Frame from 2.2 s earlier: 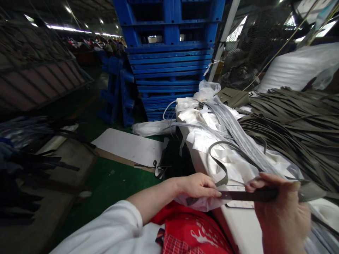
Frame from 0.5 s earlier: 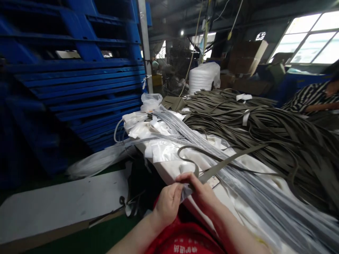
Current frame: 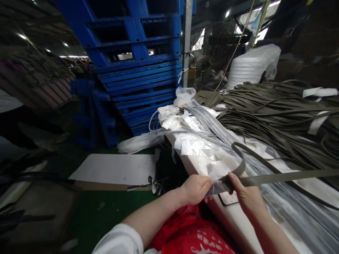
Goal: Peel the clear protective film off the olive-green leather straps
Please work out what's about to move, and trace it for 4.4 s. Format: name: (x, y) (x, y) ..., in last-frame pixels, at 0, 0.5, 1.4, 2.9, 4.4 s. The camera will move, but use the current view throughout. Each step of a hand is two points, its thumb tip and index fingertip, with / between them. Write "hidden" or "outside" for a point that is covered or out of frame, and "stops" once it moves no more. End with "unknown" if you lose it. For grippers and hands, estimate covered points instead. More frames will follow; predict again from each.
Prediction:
olive-green leather straps: (248, 181) (242, 183) (264, 184) (258, 186) (292, 193)
clear plastic film sleeve: (217, 188) (211, 195) (217, 193) (222, 206) (246, 198)
left hand: (214, 181)/(212, 197) (212, 183)/(209, 201) (216, 185)/(211, 201) (221, 195)/(226, 220) (252, 190)/(242, 207)
right hand: (227, 173)/(229, 186) (226, 179)/(230, 199) (251, 174)/(244, 182) (239, 183)/(242, 199) (260, 181)/(233, 180)

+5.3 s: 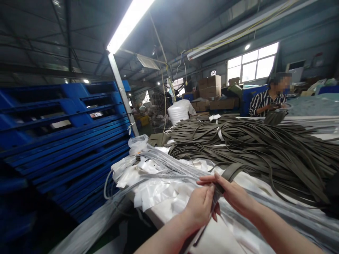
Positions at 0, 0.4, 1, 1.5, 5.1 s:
olive-green leather straps: (225, 178) (225, 159) (232, 144) (232, 132) hidden
clear plastic film sleeve: (211, 208) (193, 220) (198, 206) (192, 207) hidden
left hand: (214, 185)/(218, 210) (215, 166)/(223, 185) (221, 151)/(227, 166) (223, 127)/(231, 146) (155, 219)/(156, 215)
right hand: (214, 174)/(200, 181) (225, 134)/(222, 141) (229, 109)/(223, 121) (240, 78)/(226, 97) (213, 243)/(209, 230)

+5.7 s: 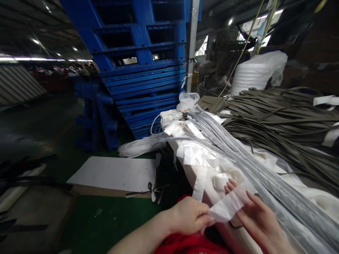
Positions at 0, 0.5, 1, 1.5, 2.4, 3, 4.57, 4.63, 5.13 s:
clear plastic film sleeve: (227, 207) (189, 213) (171, 229) (222, 231) outside (219, 216) (191, 193) (190, 193) (185, 187)
clear plastic film sleeve: hidden hidden hidden hidden hidden hidden (206, 160) (206, 161) (214, 162)
left hand: (211, 220)/(204, 227) (147, 229)/(137, 238) (158, 209)/(152, 213) (200, 229)/(198, 230) outside/(172, 252) (218, 224)/(220, 235) (195, 197)/(198, 213) (194, 196)/(197, 212) (189, 191)/(191, 204)
right hand: (243, 190)/(232, 186) (242, 189)/(241, 182) (206, 203)/(200, 207) (230, 212)/(219, 196) outside (234, 220)/(233, 205) (213, 163)/(214, 167) (213, 163)/(215, 168) (224, 166)/(227, 170)

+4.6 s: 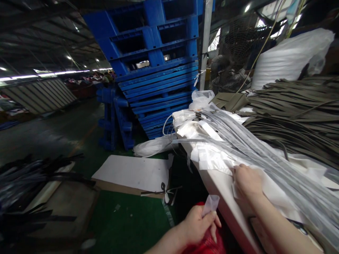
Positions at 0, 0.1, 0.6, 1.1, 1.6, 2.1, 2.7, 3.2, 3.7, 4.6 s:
clear plastic film sleeve: (210, 205) (209, 205) (203, 197) (189, 180) (204, 230) (176, 223) (133, 226) (133, 230) outside outside
clear plastic film sleeve: (225, 166) (226, 167) (237, 169) (233, 202) (247, 207) (221, 192) (186, 193) (192, 215) (247, 246) (250, 243)
left hand: (216, 212)/(220, 230) (215, 211)/(219, 229) (209, 202)/(211, 217) (196, 180)/(199, 191) (219, 204)/(224, 221) (183, 190)/(184, 204) (108, 195)/(113, 194) (147, 204)/(139, 216) outside outside
right hand: (234, 170)/(236, 175) (235, 169)/(237, 175) (251, 175)/(254, 180) (257, 253)/(243, 230) outside (271, 180)/(264, 174) (271, 182)/(269, 176) (257, 224)/(256, 214) (244, 244)/(237, 242) (251, 237)/(258, 250)

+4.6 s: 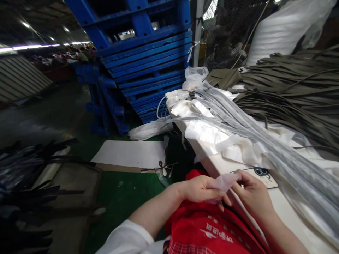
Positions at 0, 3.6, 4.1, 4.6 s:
clear plastic film sleeve: (216, 194) (232, 192) (227, 191) (234, 196)
clear plastic film sleeve: (227, 181) (237, 182) (232, 185) (239, 190)
olive-green leather straps: hidden outside (334, 184) (300, 178)
left hand: (224, 194)/(231, 207) (242, 199)/(242, 207) (238, 204)/(238, 212) (240, 207)/(236, 220)
right hand: (227, 178)/(232, 185) outside/(338, 185) unknown

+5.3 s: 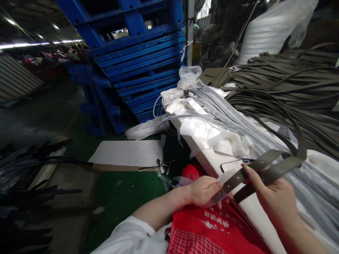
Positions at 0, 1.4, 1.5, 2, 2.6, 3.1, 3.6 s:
clear plastic film sleeve: (218, 192) (206, 188) (207, 188) (214, 188) (220, 177) (205, 193) (217, 191)
clear plastic film sleeve: (225, 179) (228, 179) (227, 179) (236, 182) (227, 182) (223, 183) (229, 184)
olive-green leather straps: (270, 167) (294, 176) (294, 175) (275, 170) (261, 162) (261, 166) (264, 163)
left hand: (221, 181)/(231, 201) (214, 172)/(222, 193) (215, 171)/(224, 194) (223, 176)/(232, 199) (225, 182)/(226, 187) (228, 191)/(227, 195) (225, 174)/(227, 190)
right hand: (244, 170)/(242, 171) (337, 163)/(302, 164) (328, 163)/(296, 164) (289, 164)/(252, 162) (235, 171)/(235, 181) (235, 176)/(229, 172) (248, 159)/(244, 170)

